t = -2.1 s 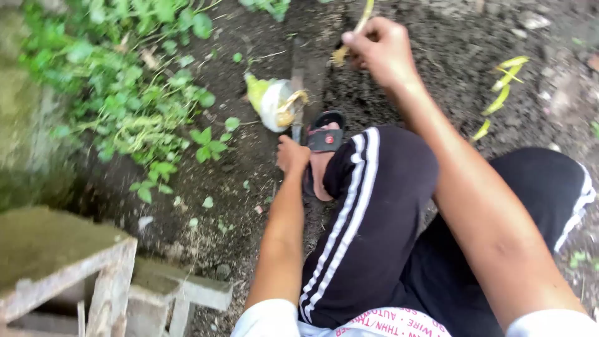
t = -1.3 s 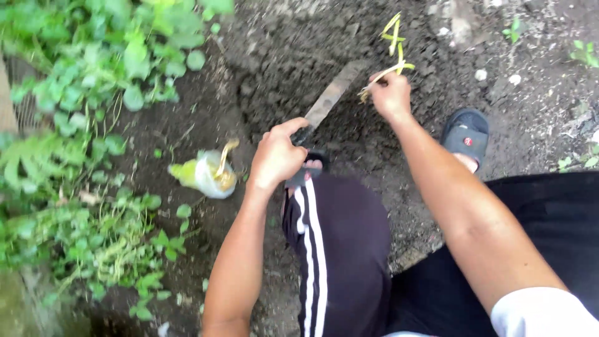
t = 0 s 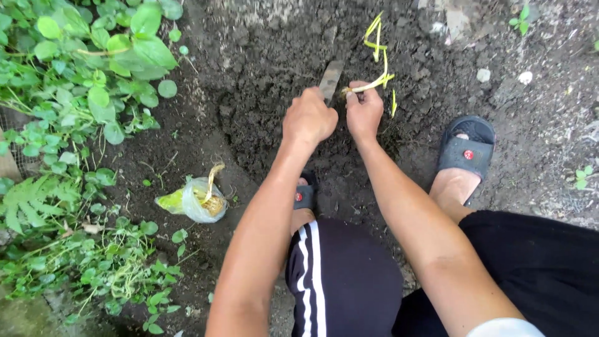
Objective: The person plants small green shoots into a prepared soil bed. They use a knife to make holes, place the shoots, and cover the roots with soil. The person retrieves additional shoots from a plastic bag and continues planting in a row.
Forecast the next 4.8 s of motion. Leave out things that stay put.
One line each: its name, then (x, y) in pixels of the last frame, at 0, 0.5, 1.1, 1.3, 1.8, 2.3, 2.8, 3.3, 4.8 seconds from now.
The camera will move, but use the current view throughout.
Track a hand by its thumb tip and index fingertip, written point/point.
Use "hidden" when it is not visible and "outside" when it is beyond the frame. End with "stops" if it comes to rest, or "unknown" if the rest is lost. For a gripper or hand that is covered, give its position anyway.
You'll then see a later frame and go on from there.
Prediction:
machete with dark handle: (328, 86) (328, 78) (323, 88) (337, 77) (331, 86) (334, 72) (333, 75) (332, 78) (318, 31)
green shoot with roots: (371, 85) (369, 87) (373, 95) (378, 91) (372, 92) (380, 84) (376, 71) (375, 78) (358, 36)
left hand: (322, 109)/(315, 98) (340, 96)/(326, 99) (315, 104)/(312, 106) (345, 93)/(337, 96) (327, 96)/(319, 91) (330, 85)/(323, 88) (352, 84)/(343, 89) (336, 105)/(331, 88) (326, 18)/(323, 31)
right hand: (351, 94)/(351, 84) (351, 96)/(351, 87) (356, 99)/(356, 89) (362, 98)/(361, 87) (357, 97)/(354, 87) (363, 93)/(360, 84) (352, 88)/(351, 78) (361, 87)/(358, 80) (343, 55)/(348, 60)

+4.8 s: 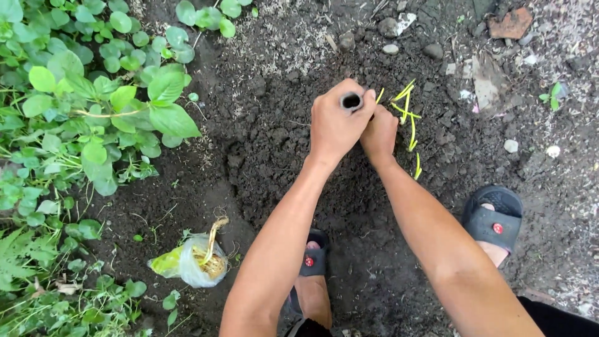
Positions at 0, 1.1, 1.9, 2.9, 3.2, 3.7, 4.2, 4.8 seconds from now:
machete with dark handle: (351, 101) (291, 121) stops
green shoot with roots: (380, 95) (372, 101) (362, 99) (367, 103) (368, 106) (364, 100) stops
left hand: (368, 95)/(363, 107) (315, 162)/(313, 158) (358, 115)/(358, 106) (363, 115)/(362, 112) (362, 118)/(362, 112) (347, 129)/(352, 104) (351, 128)/(352, 108) (356, 133)/(353, 116)
right hand: (364, 113)/(368, 118) (365, 116)/(368, 113) (366, 111)/(366, 108) (365, 138)/(372, 118) (365, 132)/(370, 111) (361, 123)/(373, 112) (363, 116)/(372, 109) (362, 115)/(366, 109)

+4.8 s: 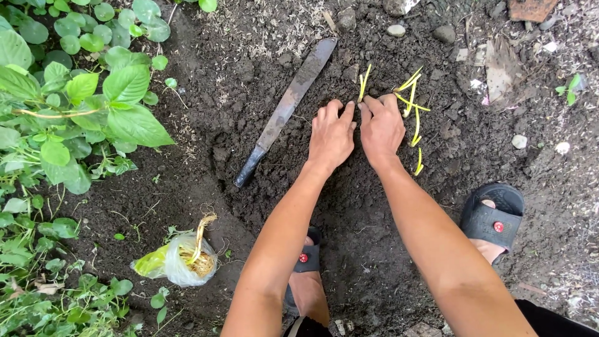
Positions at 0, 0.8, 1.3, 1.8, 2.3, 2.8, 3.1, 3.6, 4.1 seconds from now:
left hand: (354, 123)/(351, 104) (355, 126)/(350, 105) (351, 136)/(350, 115) (376, 154)/(387, 128) (382, 134)/(395, 115) (387, 133)/(396, 118) (387, 134)/(390, 131) (378, 126)/(383, 126) (384, 121)/(386, 125)
right hand: (361, 103)/(366, 97) (369, 114)/(369, 100) (363, 126)/(364, 108) (387, 155)/(391, 136) (367, 146)/(411, 118) (366, 146)/(404, 115) (367, 149)/(401, 120) (373, 145)/(377, 143) (373, 125)/(376, 104)

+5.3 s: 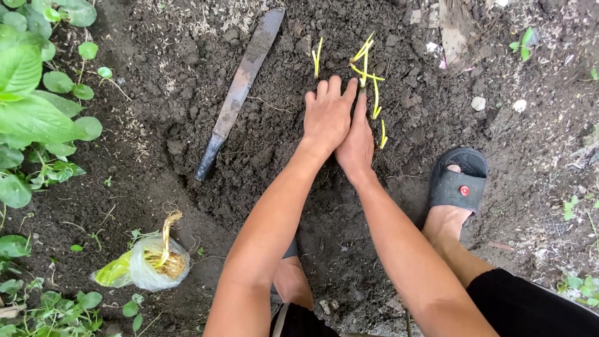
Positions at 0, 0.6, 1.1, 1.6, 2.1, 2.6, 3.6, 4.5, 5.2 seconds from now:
left hand: (341, 104)/(352, 83) (347, 133)/(366, 104) (346, 137)/(364, 111) (354, 153)/(362, 126) (364, 161)/(363, 147) (248, 176)/(247, 164) (266, 236)/(266, 234) (191, 248)/(176, 238) (190, 259)/(189, 250)
right hand: (338, 122)/(361, 92) (348, 138)/(384, 117) (349, 139)/(380, 111) (362, 158)/(368, 138) (375, 165)/(382, 145) (267, 150)/(269, 149) (205, 194)/(198, 183) (213, 222)/(207, 210) (186, 242)/(183, 228)

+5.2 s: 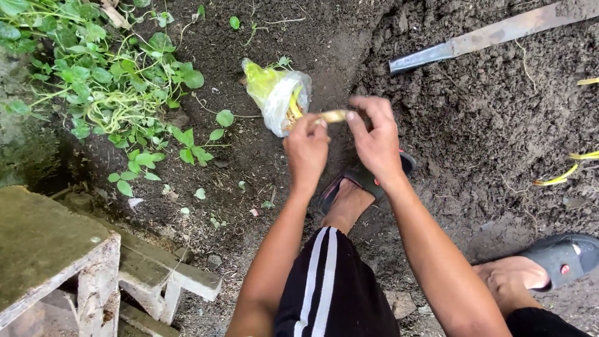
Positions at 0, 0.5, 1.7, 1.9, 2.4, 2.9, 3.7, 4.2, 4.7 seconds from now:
thin curved green shoot with roots: (323, 118) (347, 110) (358, 90) (347, 87) (352, 103) (342, 98) (236, 91) (247, 93) (297, 85)
thick curved green shoot with roots: (333, 115) (356, 109) (388, 88) (412, 83) (422, 77) (428, 80) (309, 91) (292, 105) hidden
left hand: (323, 129)/(325, 121) (353, 124)/(340, 112) (373, 125)/(369, 117) (366, 121)/(363, 115) (365, 122)/(365, 110) (356, 124)/(359, 108) (270, 121)/(265, 115) (279, 120)/(272, 113) (318, 114)/(315, 103)
right hand: (349, 112)/(352, 98) (369, 130)/(364, 122) (382, 115)/(380, 114) (399, 110)/(396, 108) (408, 107)/(403, 101) (424, 98)/(415, 92) (306, 116)/(309, 115) (297, 116)/(294, 113) (336, 99)/(331, 87)

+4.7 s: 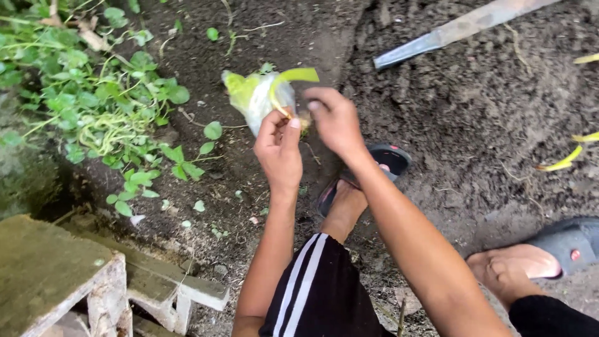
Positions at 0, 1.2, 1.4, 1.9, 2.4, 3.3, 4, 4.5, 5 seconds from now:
machete with dark handle: (477, 21) (465, 16) (488, 19) (565, 55) (555, 140) (588, 142) (564, 127) (547, 118) hidden
thin curved green shoot with roots: (274, 94) outside outside outside outside outside outside outside outside
left hand: (299, 121)/(295, 110) (372, 69)/(386, 44) (399, 83)/(400, 61) (484, 128)/(500, 105) (444, 178)/(483, 149) (499, 176)/(527, 154) (523, 165)/(528, 150) (516, 151)/(514, 138) outside
right hand: (318, 102)/(311, 91) outside outside outside outside outside outside outside outside

